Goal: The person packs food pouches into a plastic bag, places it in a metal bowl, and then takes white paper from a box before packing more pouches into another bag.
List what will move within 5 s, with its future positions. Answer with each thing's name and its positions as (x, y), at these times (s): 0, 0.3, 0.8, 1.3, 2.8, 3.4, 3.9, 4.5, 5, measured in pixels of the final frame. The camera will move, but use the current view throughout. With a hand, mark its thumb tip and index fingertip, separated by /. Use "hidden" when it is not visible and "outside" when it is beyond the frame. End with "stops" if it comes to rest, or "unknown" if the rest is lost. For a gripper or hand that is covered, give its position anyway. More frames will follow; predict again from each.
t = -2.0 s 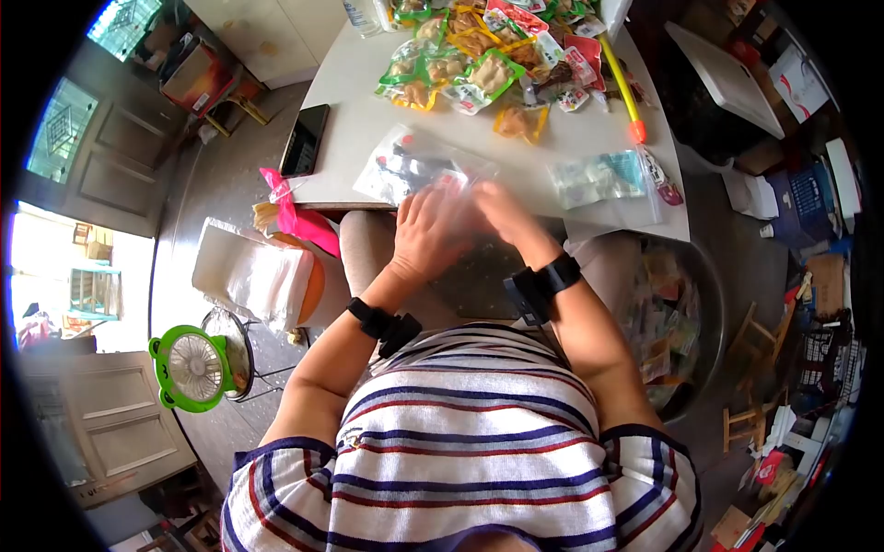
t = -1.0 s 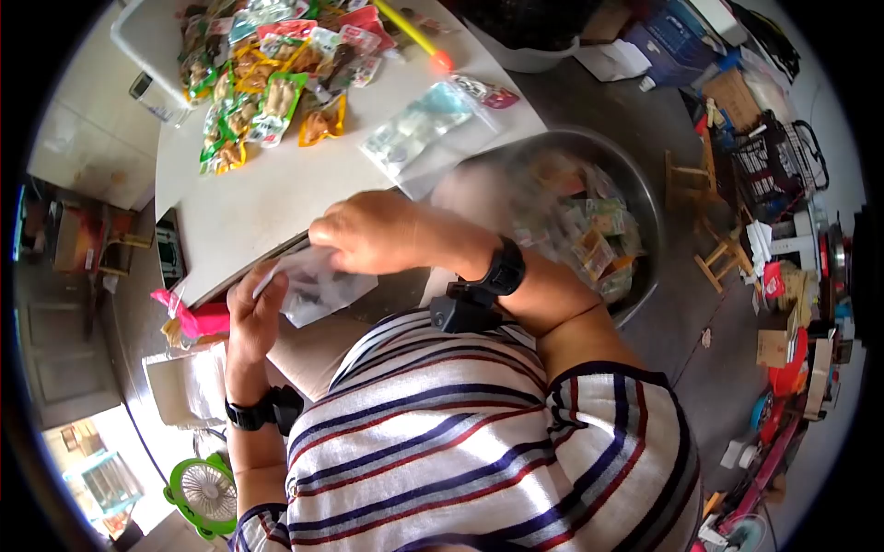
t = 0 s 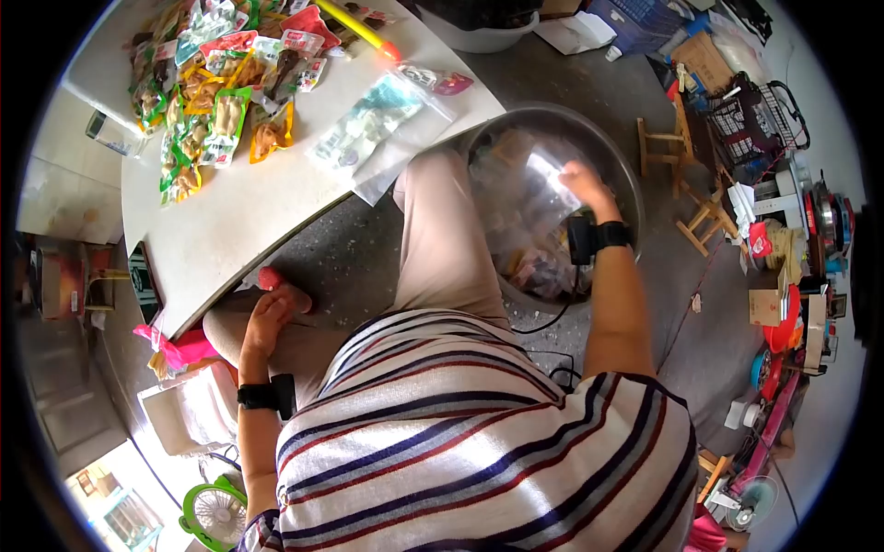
clear plastic bag of dark pouches: (532, 190) (514, 173) hidden hidden hidden hidden hidden hidden hidden
clear plastic bag: hidden hidden hidden hidden (194, 263) (214, 247) (217, 241) (194, 243) (190, 250)
small orange food pouch: (272, 131) (272, 131) (272, 131) (272, 131) (272, 131) (272, 131) (272, 131) (272, 131) (251, 166)
left hand: (281, 300)/(287, 290) (277, 301)/(282, 292) (255, 305)/(261, 294) (200, 389)/(194, 389) (184, 280)/(186, 279) (253, 237)/(238, 228) (202, 246)/(202, 246) (225, 262)/(225, 259) (223, 242)/(218, 233)
right hand: (558, 176)/(563, 175) (543, 162)/(544, 159) (497, 185)/(493, 187) (454, 170)/(464, 156) (249, 212)/(248, 202) (242, 212)/(244, 214) (235, 208)/(238, 216) (246, 211)/(250, 210) (255, 201)/(252, 193)

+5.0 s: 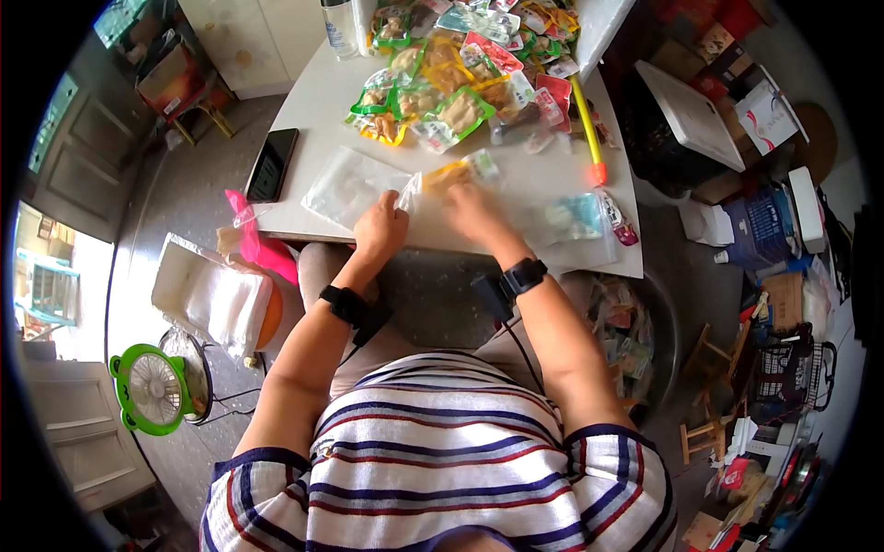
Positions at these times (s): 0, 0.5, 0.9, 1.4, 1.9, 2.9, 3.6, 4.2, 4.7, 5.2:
clear plastic bag: (360, 189) (358, 189) (357, 193) (363, 195) (373, 200) (387, 202) (362, 188) (382, 198) stops
small orange food pouch: (460, 174) (441, 200) (444, 210) (462, 219) (457, 221) (395, 197) (362, 177) (386, 193) stops
yellow food pouch: (380, 127) (380, 127) (380, 127) (380, 127) (380, 127) (380, 127) (380, 127) (366, 118) (396, 156) (443, 256)
left hand: (398, 211)/(394, 198) (404, 215)/(401, 200) (402, 213)/(397, 203) (405, 216)/(399, 211) (409, 219)/(408, 212) (415, 229)/(418, 215) (401, 199)/(394, 188) (385, 135)/(388, 128) (356, 151)/(362, 150) (402, 225)/(409, 217)
right hand: (452, 207)/(452, 198) (462, 194)/(477, 181) (471, 191)/(472, 182) (489, 217)/(486, 198) (482, 214)/(476, 195) (428, 208)/(424, 206) (458, 196)/(459, 191) (456, 205)/(457, 197) (470, 193)/(468, 192) (483, 249)/(471, 240)

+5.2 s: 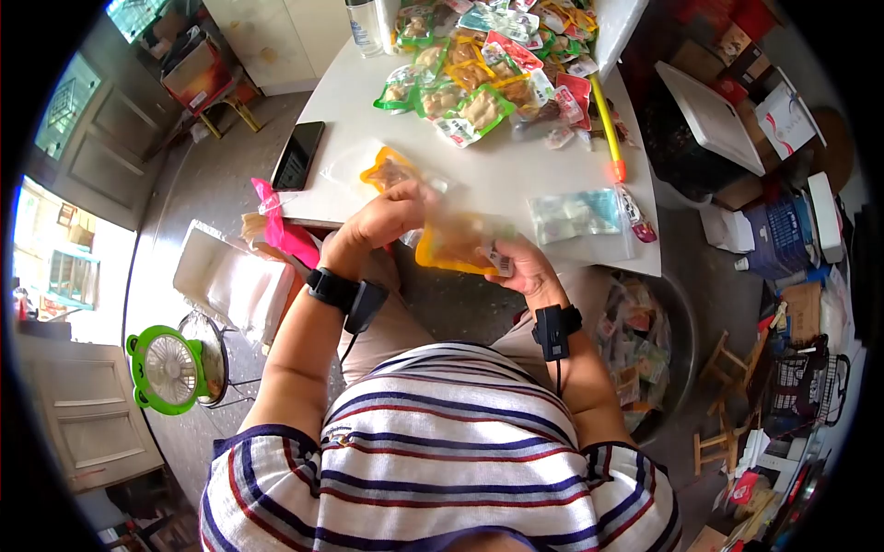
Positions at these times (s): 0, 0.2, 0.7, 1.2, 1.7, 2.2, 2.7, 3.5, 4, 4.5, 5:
clear plastic bag: (389, 174) (389, 177) (397, 183) (394, 191) (383, 190) (408, 205) stops
yellow food pouch: (461, 244) (488, 223) (470, 221) (397, 197) (379, 201) (403, 211) stops
yellow food pouch with white label: hidden hidden hidden hidden hidden hidden hidden (462, 94) (461, 89) (458, 124) (474, 190)
green pouch of pale food: (475, 115) (475, 115) (475, 115) (475, 115) (475, 115) (475, 115) (483, 113) (464, 146) stops
left hand: (422, 212)/(429, 204) (426, 220)/(417, 205) (421, 216)/(419, 217) (428, 218)/(422, 220) (422, 237)/(416, 237) (428, 163)/(425, 157) (485, 115)/(478, 89) (457, 80)/(439, 62) (457, 71)/(452, 67) (410, 122)/(409, 117) (494, 253)/(496, 238)
right hand: (500, 238)/(490, 230) (522, 237)/(518, 225) (494, 230)/(489, 217) (436, 208)/(426, 206) (424, 216)/(420, 219) (488, 203)/(490, 195) (485, 208)/(486, 203) (487, 206)/(488, 199) (488, 206)/(489, 200) (503, 201)/(503, 199) (503, 211)/(490, 191)

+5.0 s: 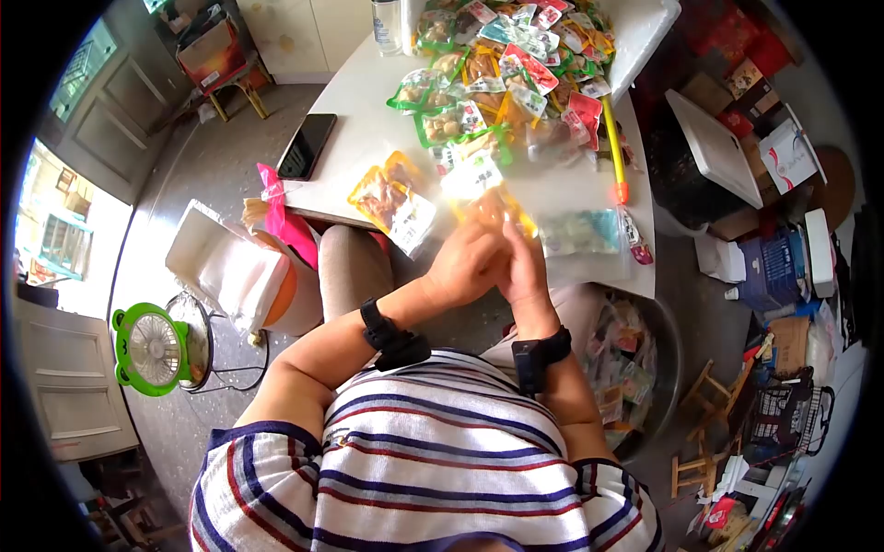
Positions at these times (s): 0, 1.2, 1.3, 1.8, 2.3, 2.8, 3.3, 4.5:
clear plastic bag: (391, 199) (392, 190) (393, 190) (392, 191) (388, 189) (393, 188) (439, 217) (667, 351)
yellow food pouch: (388, 206) (375, 195) (375, 194) (372, 194) (365, 196) (359, 195) hidden hidden
yellow food pouch with white label: (485, 197) (463, 241) (456, 231) (432, 227) (408, 194) (401, 185) hidden hidden
left hand: (499, 261)/(503, 246) (415, 224)/(411, 223) (415, 224)/(410, 223) (419, 234)/(416, 231) (415, 242)/(420, 230) (414, 252)/(421, 230) (397, 228)/(406, 220) (411, 284)/(414, 278)
right hand: (512, 220)/(500, 200) (478, 229)/(471, 219) (473, 220)/(466, 211) (447, 224)/(441, 227) (438, 215)/(432, 211) (457, 219)/(454, 213) (465, 244)/(490, 203) (682, 351)/(683, 350)

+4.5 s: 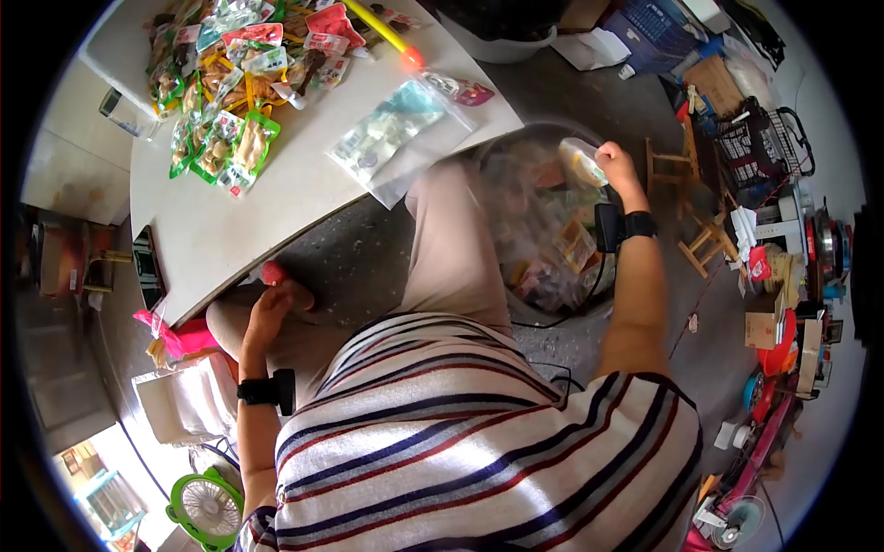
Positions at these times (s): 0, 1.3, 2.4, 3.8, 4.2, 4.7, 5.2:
clear plastic bag: hidden hidden (194, 398) (137, 312) (212, 228) stops
left hand: (289, 300)/(290, 292) (230, 305)/(231, 298) (203, 406)/(203, 408) (154, 334)/(152, 329) (229, 259)/(234, 258) (242, 245)/(237, 244) (221, 242)/(223, 240)
right hand: (598, 154)/(598, 153) (536, 161)/(539, 155) (457, 178)/(462, 158) (328, 188)/(321, 170) (229, 237)/(229, 234) (228, 227)/(231, 230) (239, 211)/(242, 221)

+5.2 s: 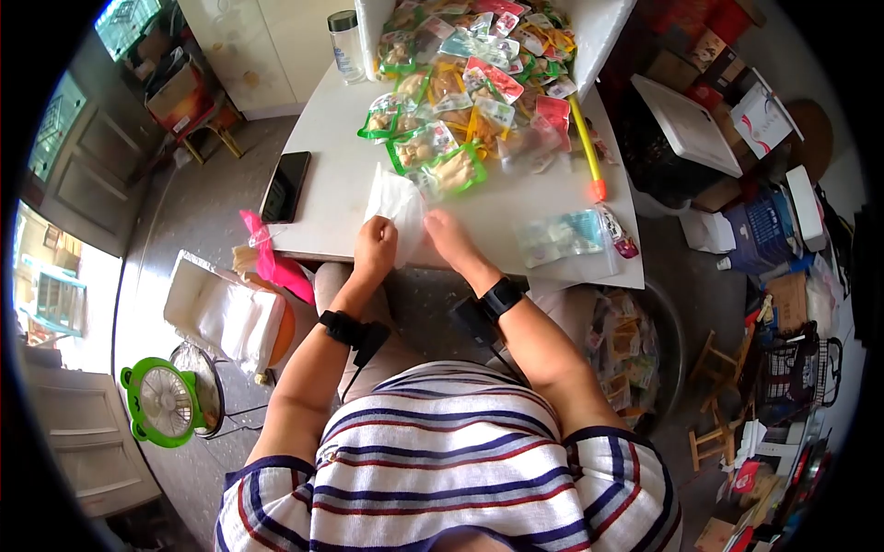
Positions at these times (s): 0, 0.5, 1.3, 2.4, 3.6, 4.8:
clear plastic bag: (396, 210) (381, 204) (374, 207) (387, 208) (382, 202) (384, 200)
green pouch of pale food: (447, 172) (447, 172) (486, 199) (459, 255) (385, 202) (388, 197)
orange-yellow food pouch: hidden (461, 159) (461, 159) (461, 159) (461, 159) (465, 193)
left hand: (394, 229)/(393, 227) (388, 226)/(386, 232) (405, 232)/(401, 231) (421, 241)/(419, 237) stops
right hand: (426, 219)/(420, 226) (456, 187)/(460, 183) (511, 177)/(507, 176) (475, 257)/(468, 245) (437, 216)/(433, 216) (485, 200)/(481, 197)

